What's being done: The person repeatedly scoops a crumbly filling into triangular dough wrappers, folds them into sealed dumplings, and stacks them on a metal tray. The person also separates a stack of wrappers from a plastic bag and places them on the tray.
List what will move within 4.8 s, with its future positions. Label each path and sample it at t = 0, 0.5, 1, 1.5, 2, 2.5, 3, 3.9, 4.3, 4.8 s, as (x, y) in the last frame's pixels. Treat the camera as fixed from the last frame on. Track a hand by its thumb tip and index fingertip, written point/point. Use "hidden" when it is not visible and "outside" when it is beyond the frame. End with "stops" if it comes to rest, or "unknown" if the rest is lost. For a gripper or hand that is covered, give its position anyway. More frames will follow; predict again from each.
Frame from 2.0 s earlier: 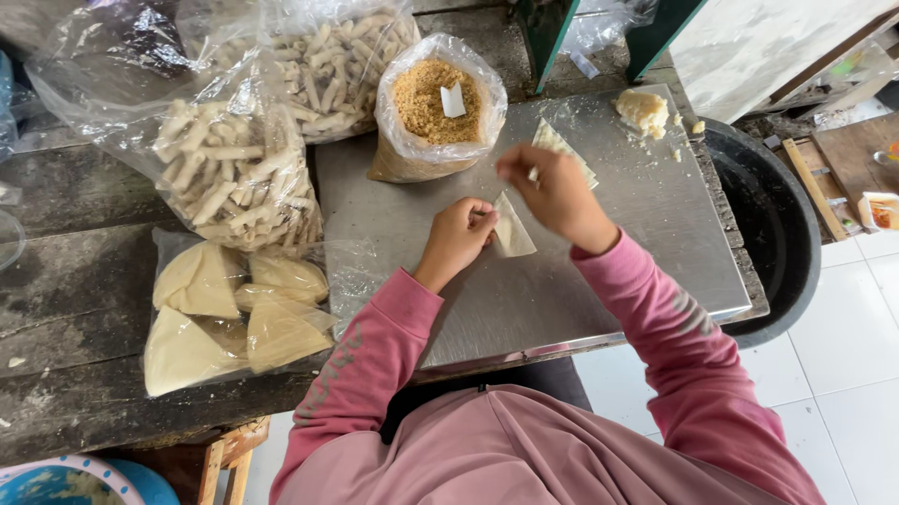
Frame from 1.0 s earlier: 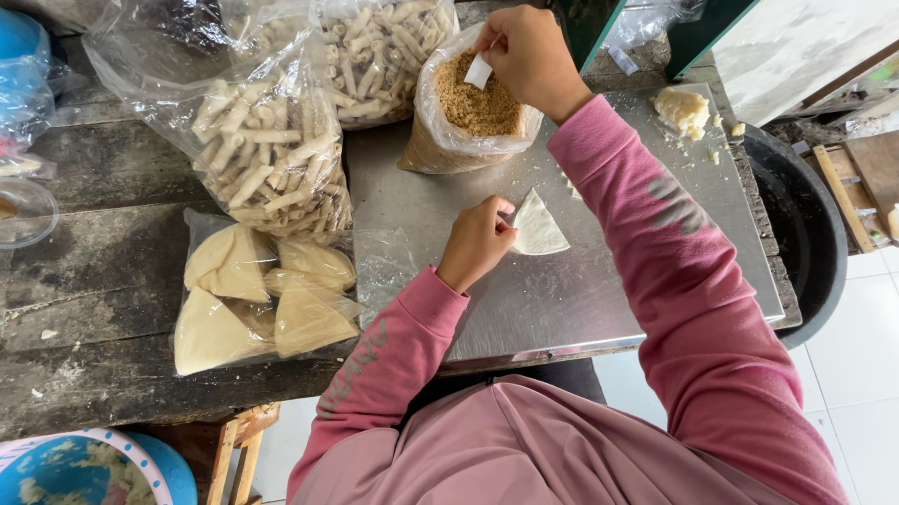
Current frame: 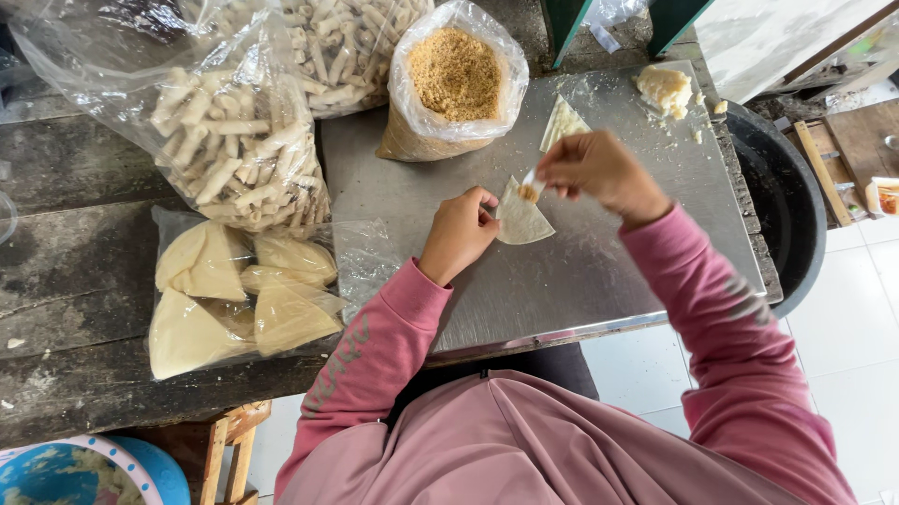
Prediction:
small white plastic scoop: (531, 185) (517, 218) (525, 123) (455, 69) stops
triangular dough wrapper: (523, 217) (514, 215) (522, 216) (521, 213) (524, 210) (520, 206) (518, 201) (515, 196) stops
left hand: (497, 221)/(492, 205) (495, 221)/(493, 205) (504, 215)/(497, 203) (510, 225)/(504, 207) (515, 229)/(512, 223) (513, 226)/(506, 223) (513, 222)/(507, 219) (513, 212)/(501, 209) (512, 209)/(505, 206) (513, 209)/(508, 206)
right hand: (542, 174)/(540, 175) (526, 214)/(528, 210) (550, 113)/(559, 117) (541, 183)/(555, 172) (544, 222)/(552, 217) (523, 246)/(525, 226) (524, 233)/(523, 219) (520, 212)/(527, 202) stops

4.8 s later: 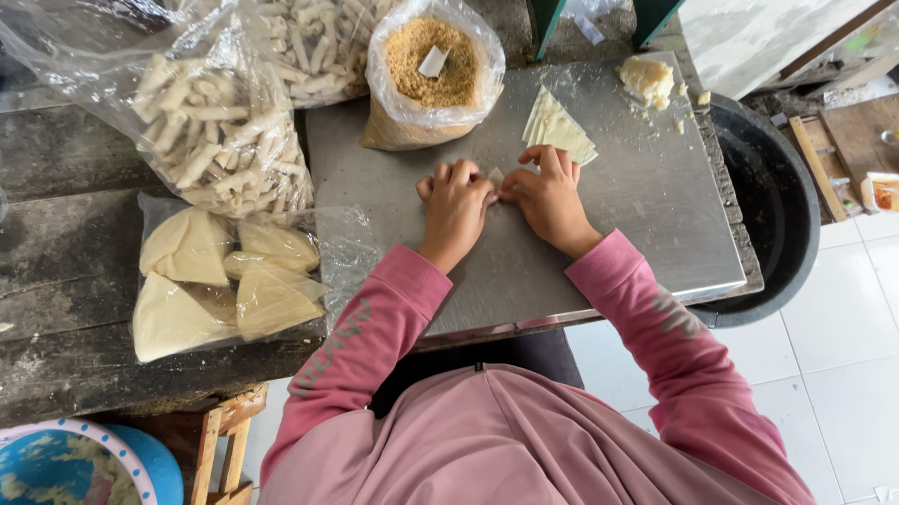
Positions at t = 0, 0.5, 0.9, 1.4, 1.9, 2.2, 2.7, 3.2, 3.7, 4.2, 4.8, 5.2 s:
small white plastic scoop: (433, 62) (433, 62) (433, 62) (433, 62) (433, 62) (433, 62) (433, 62) (433, 62) (430, 64) (452, 55) (451, 68) (505, 78)
triangular dough wrapper: (494, 187) (494, 189) (494, 182) (495, 165) hidden hidden hidden hidden hidden hidden hidden hidden
triangular dough wrapper: (567, 135) (567, 135) (567, 135) (567, 135) (567, 135) (563, 138) (588, 105) (511, 163) (498, 173) (496, 178) stops
left hand: (494, 201)/(489, 198) (491, 192)/(488, 190) (486, 175)/(476, 168) (493, 169)/(486, 163) unknown
right hand: (505, 200)/(508, 191) (502, 187)/(505, 182) (502, 174)/(510, 167) (526, 133)/(533, 129) (563, 121)/(570, 116) (548, 177)/(550, 151) (589, 104)/(591, 100) (511, 129)/(508, 121) (438, 57)/(424, 44) (454, 38)/(454, 38) (452, 57)/(457, 57) (514, 62)/(512, 65)

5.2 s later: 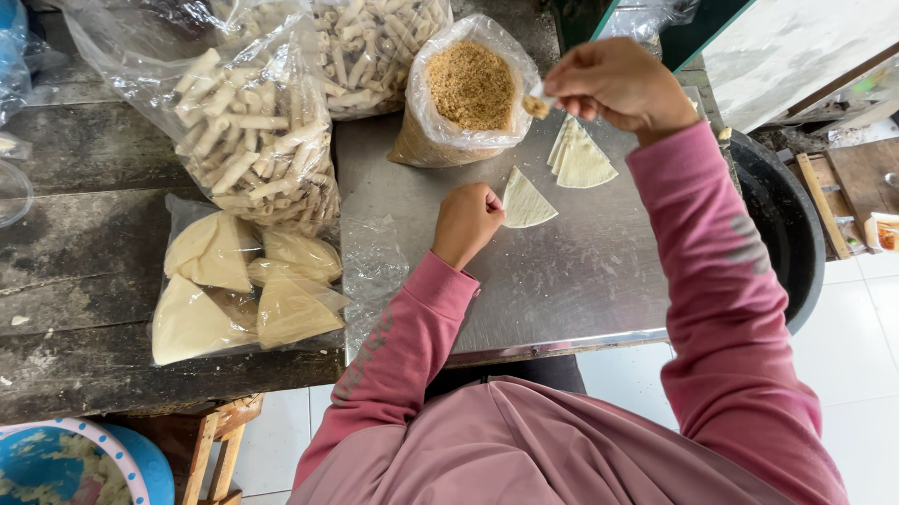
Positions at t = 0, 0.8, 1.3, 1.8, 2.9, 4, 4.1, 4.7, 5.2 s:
small white plastic scoop: (539, 101) (521, 200) (548, 129) (468, 92) stops
left hand: (499, 209)/(496, 209) (498, 206)/(495, 206) (508, 203)/(501, 203) (516, 203)/(508, 198) (520, 216)/(513, 211) (514, 197)/(506, 197) stops
right hand: (552, 86)/(550, 89) (528, 194)/(528, 187) (570, 117)/(576, 115) (539, 112)/(540, 103) (533, 216)/(525, 203) (529, 199)/(532, 196) stops

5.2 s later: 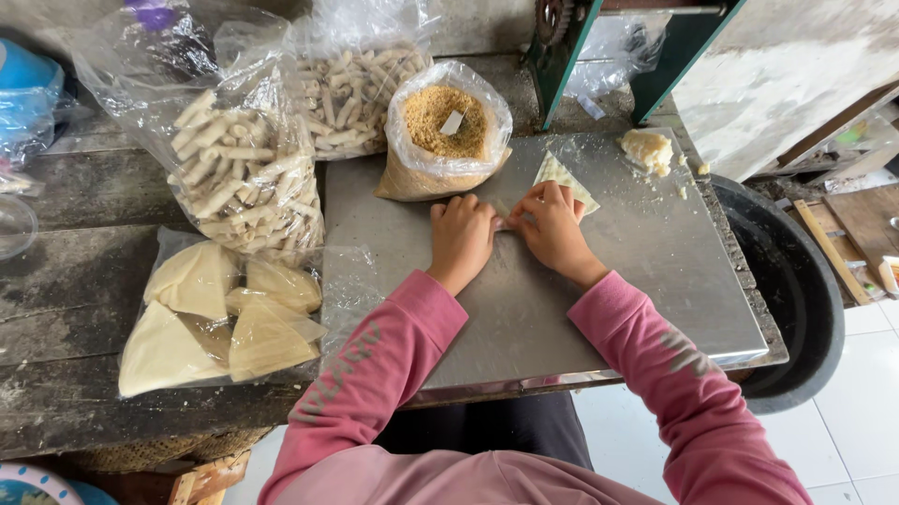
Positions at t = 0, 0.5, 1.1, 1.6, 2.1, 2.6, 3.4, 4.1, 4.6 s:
triangular dough wrapper: (504, 219) (500, 217) (499, 226) (502, 235) (504, 223) (167, 38) hidden hidden hidden
triangular dough wrapper: (567, 184) (567, 184) (567, 184) (567, 184) (567, 184) (567, 184) (567, 186) (524, 234) (506, 241)
left hand: (500, 220)/(490, 221) (496, 224)/(492, 223) (497, 226)/(490, 223) (492, 222)/(487, 219) (501, 224)/(489, 221) (208, 17)/outside (541, 204)/(543, 193) (506, 213)/(504, 228) (500, 219)/(488, 230)
right hand: (511, 226)/(514, 220) (510, 224)/(509, 216) (504, 229)/(506, 220) (526, 240)/(506, 232) (551, 218)/(519, 185) (561, 199)/(547, 182) (577, 177)/(577, 175) (523, 183)/(526, 176) (440, 116)/(456, 88)

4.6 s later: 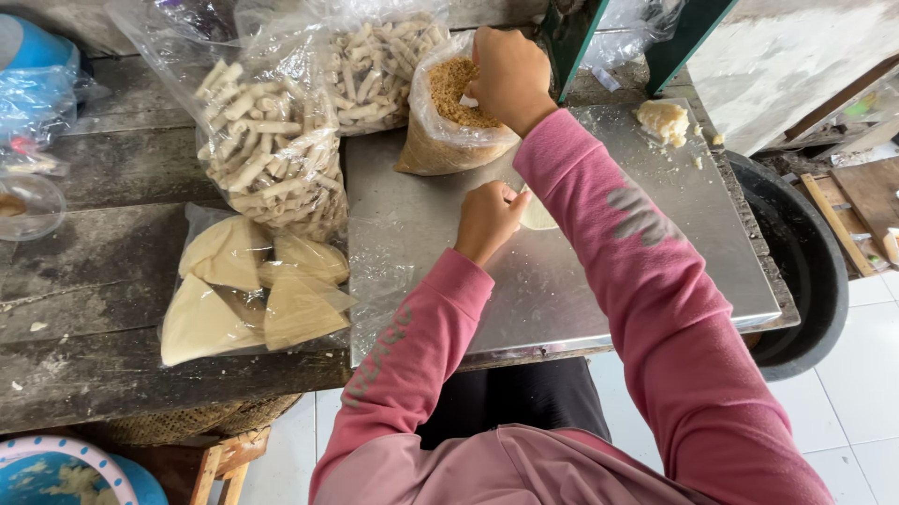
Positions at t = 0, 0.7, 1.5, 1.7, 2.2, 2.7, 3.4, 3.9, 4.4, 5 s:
small white plastic scoop: (469, 98) (462, 94) (481, 74) (478, 80) (480, 87) (553, 158) (541, 210) (551, 132) (474, 102) (474, 102)
left hand: (528, 193)/(514, 205) (521, 200)/(514, 200) (519, 201)/(512, 204) (519, 201)/(512, 203) (513, 208)/(514, 215) (515, 217)/(513, 218) (516, 217)/(514, 220) (521, 210)/(516, 212) stops
right hand: (468, 90)/(485, 61) (465, 100)/(468, 84) (485, 54)/(482, 49) (479, 68)/(479, 59) (485, 76)/(485, 69) (562, 150)/(561, 145) (549, 208)/(543, 199) (569, 120)/(572, 116) (551, 167)/(559, 158) (551, 207)/(557, 198)

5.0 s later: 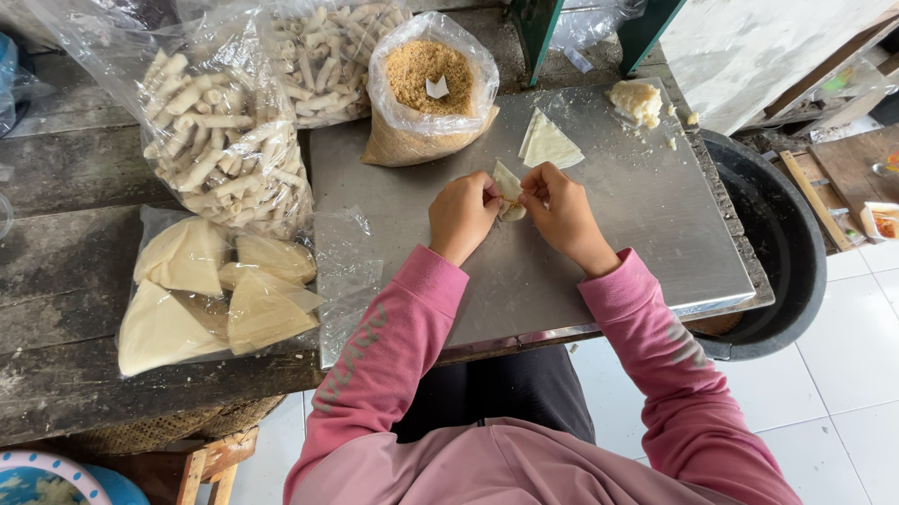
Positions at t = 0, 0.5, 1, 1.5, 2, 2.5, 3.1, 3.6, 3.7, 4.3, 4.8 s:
triangular dough wrapper: (508, 192) (505, 190) (510, 191) (505, 188) (502, 182) (502, 183) (503, 186) (506, 188) (502, 187) (491, 165) (487, 140)
left hand: (499, 199)/(492, 197) (497, 198)/(492, 193) (501, 208)/(497, 201) (502, 191)/(493, 186) (500, 192)/(492, 192) (501, 192)/(493, 194) (502, 188)/(493, 187) (503, 190)/(496, 188) (501, 186)/(494, 186) (488, 174)/(486, 162) (475, 149)/(463, 153)
right hand: (522, 197)/(528, 187) (519, 211)/(509, 196) (511, 224)/(510, 202) (510, 196)/(521, 190) (510, 191)/(515, 185) (510, 198)/(513, 188) (509, 191)/(516, 184) (511, 193)/(513, 184) (511, 189)/(511, 182) (491, 142)/(505, 134) (520, 174)/(527, 161)

